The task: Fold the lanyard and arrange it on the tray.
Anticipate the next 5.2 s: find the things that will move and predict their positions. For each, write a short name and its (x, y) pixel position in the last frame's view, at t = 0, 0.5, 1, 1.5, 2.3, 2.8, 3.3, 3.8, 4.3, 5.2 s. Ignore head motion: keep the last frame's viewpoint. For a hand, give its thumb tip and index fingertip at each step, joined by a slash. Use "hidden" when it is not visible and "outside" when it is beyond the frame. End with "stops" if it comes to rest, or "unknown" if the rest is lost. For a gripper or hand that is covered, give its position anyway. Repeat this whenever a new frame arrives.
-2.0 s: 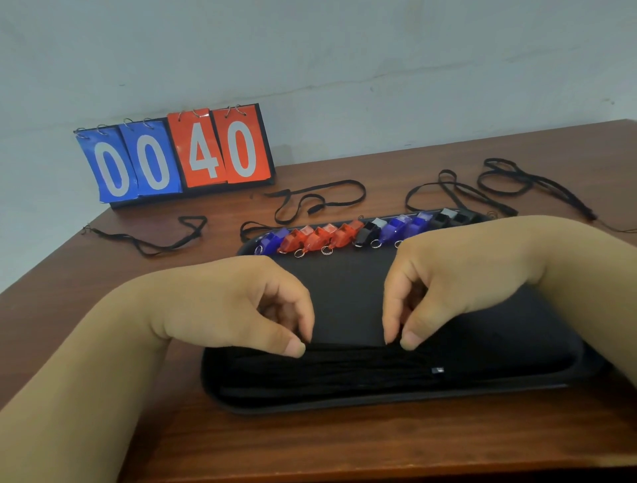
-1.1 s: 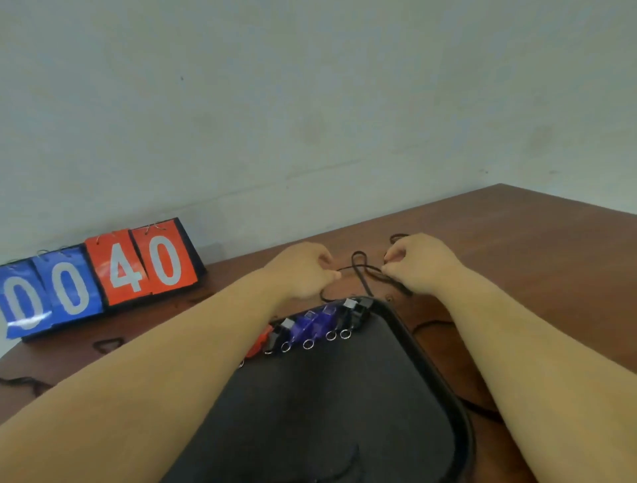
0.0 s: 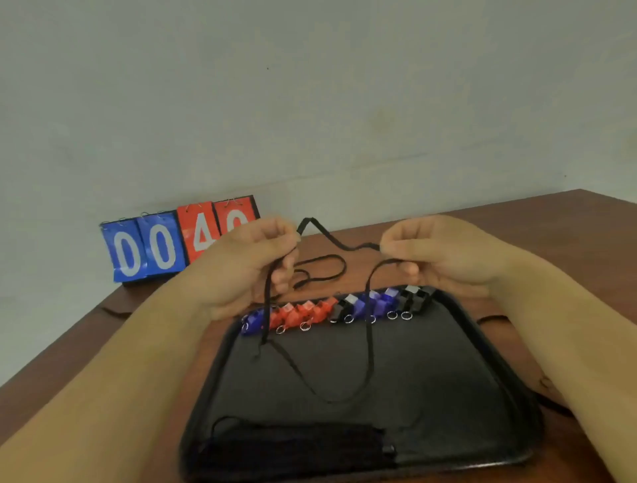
black lanyard: (336, 242) (311, 371) (309, 384) (278, 281) (264, 304) (276, 348) (301, 359) (315, 343) (316, 328) (308, 355)
left hand: (298, 241)/(294, 249) (268, 338)/(273, 327) (257, 366)/(262, 364) (189, 272)/(200, 278) (163, 290)/(161, 287) (200, 262)/(205, 249) (297, 304)/(301, 308) (314, 319)/(316, 322) (307, 313)/(310, 313) (298, 300)/(302, 306)
right hand: (381, 251)/(382, 254) (353, 327)/(354, 332) (354, 325)/(352, 325) (368, 293)/(367, 292) (361, 309)/(360, 310) (353, 326)/(353, 327) (341, 331)/(336, 309) (334, 317)/(330, 309) (339, 300)/(343, 302) (333, 326)/(320, 278)

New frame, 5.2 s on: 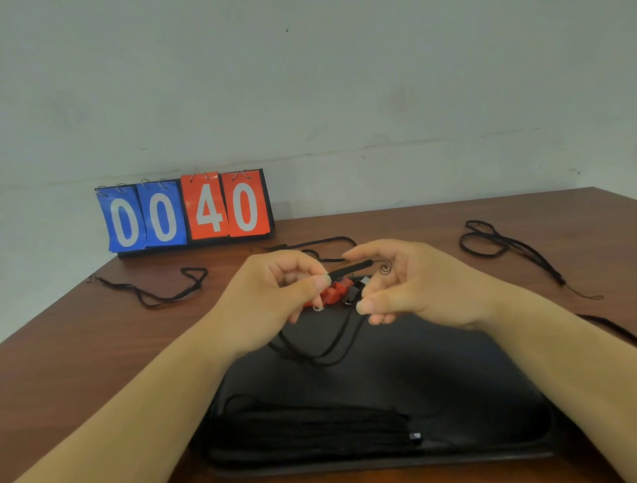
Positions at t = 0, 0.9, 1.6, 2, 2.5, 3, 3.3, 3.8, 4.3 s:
black lanyard: (333, 334) (319, 287) (310, 379) (317, 377) (314, 398) (306, 397) stops
black lanyard: (609, 325) (609, 325) (609, 325) (609, 325) (609, 325) (609, 325) (609, 325) (609, 325) outside
left hand: (322, 277)/(326, 283) (265, 279)/(268, 275) (250, 374)/(254, 371) (295, 367)/(304, 364) (269, 392)/(278, 385) (289, 358)/(296, 353) (331, 324)/(342, 312) (578, 332)/(556, 287) (561, 261)/(562, 278)
right hand: (359, 306)/(344, 256) (374, 287)/(378, 289) (364, 368)/(365, 367) (367, 362)/(365, 365) (371, 386)/(358, 386) (364, 355)/(355, 350) (395, 280)/(391, 268) (606, 337)/(594, 303) (634, 300)/(630, 311)

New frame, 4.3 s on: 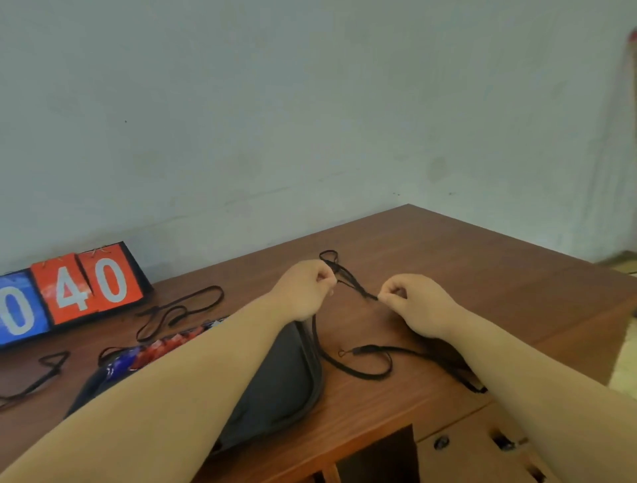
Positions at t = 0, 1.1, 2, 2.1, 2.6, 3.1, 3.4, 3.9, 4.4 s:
black lanyard: (373, 351) (91, 278) (43, 303) (55, 296) (106, 297) (120, 300) (115, 309) (111, 321) (98, 341)
left hand: (330, 277)/(333, 289) (92, 230)/(95, 227) (46, 281)/(44, 301) (40, 276)/(38, 292) (40, 305)/(45, 317) (46, 310)/(53, 321) (27, 311)/(33, 327) outside/(3, 321) (9, 331)/(9, 322)
right hand: (379, 292)/(379, 300) (214, 236)/(216, 240) (188, 297)/(195, 298) (194, 296)/(202, 298) (200, 293)/(207, 293) (212, 292)/(208, 294) (217, 303)/(221, 298) (215, 313)/(221, 313) (200, 337)/(203, 337)

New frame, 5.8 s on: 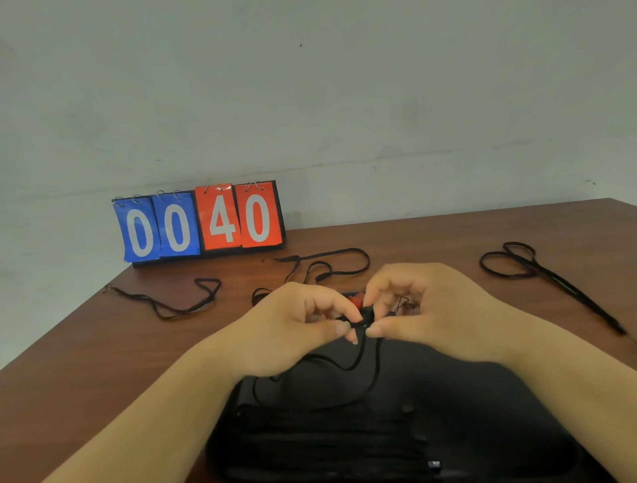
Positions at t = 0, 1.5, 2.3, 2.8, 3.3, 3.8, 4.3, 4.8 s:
black lanyard: (353, 359) (324, 385) (329, 405) (323, 393) stops
black lanyard: (174, 308) (174, 308) (174, 308) (174, 308) (174, 308) (174, 312) (188, 275) (289, 274)
left hand: (342, 322)/(359, 320) (261, 383)/(272, 380) (292, 394)/(298, 392) (297, 369)/(291, 377) (170, 322)/(174, 287) (158, 309)/(160, 308) (144, 285)/(143, 316) (216, 298)/(196, 326)
right hand: (371, 331)/(367, 310) (386, 373)/(396, 375) (386, 386)/(380, 391) (368, 364)/(362, 355) (214, 307)/(213, 295) (195, 311)/(202, 311) (233, 248)/(240, 256) (367, 227)/(372, 237)

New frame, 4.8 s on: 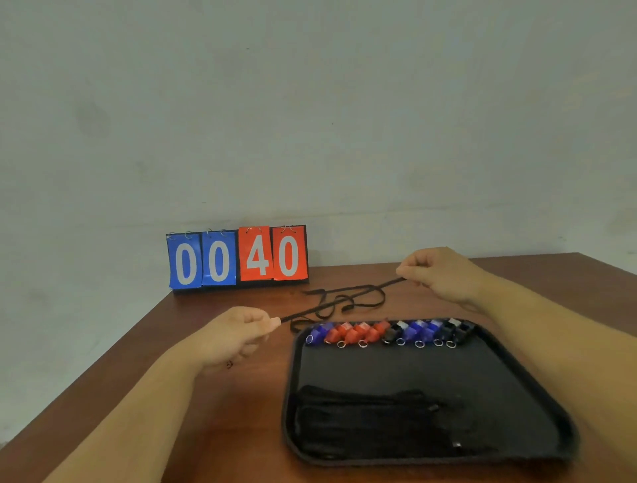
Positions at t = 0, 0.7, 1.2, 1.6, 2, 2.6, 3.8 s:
black lanyard: (338, 301) (373, 289) (369, 296) (370, 297) (357, 289) (352, 312) (398, 366)
left hand: (281, 318)/(264, 339) (301, 281)/(316, 285) (293, 289)/(294, 282) (289, 298)/(294, 293) (260, 278)/(270, 290) (258, 275)/(265, 277) (370, 327)/(382, 321)
right hand: (396, 268)/(399, 275) (441, 296)/(443, 298) (444, 286)/(449, 297) (444, 286)/(449, 296) (440, 292)/(443, 298) (425, 315)/(431, 322) (411, 342)/(418, 339)

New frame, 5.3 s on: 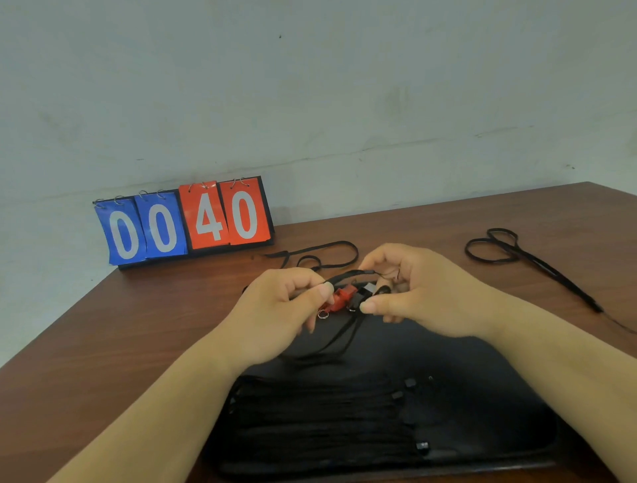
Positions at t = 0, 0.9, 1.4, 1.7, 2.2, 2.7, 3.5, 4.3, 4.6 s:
black lanyard: (343, 329) (357, 327) (341, 309) (322, 297) (315, 365) (312, 361) (323, 364) (318, 372) (318, 372)
left hand: (328, 283)/(331, 310) (345, 305)/(351, 322) (327, 306)/(331, 300) (271, 294)/(273, 291) (261, 362)/(265, 360) (259, 346)/(267, 347) (288, 354)/(293, 357) (298, 354)/(303, 353) (331, 325)/(338, 316)
right hand: (363, 307)/(359, 274) (359, 315)/(353, 288) (367, 297)/(373, 295) (374, 303)/(383, 303) (365, 352)/(370, 354) (354, 330)/(363, 339) (370, 351)/(365, 355) (370, 353)/(361, 349) (391, 297)/(389, 290)

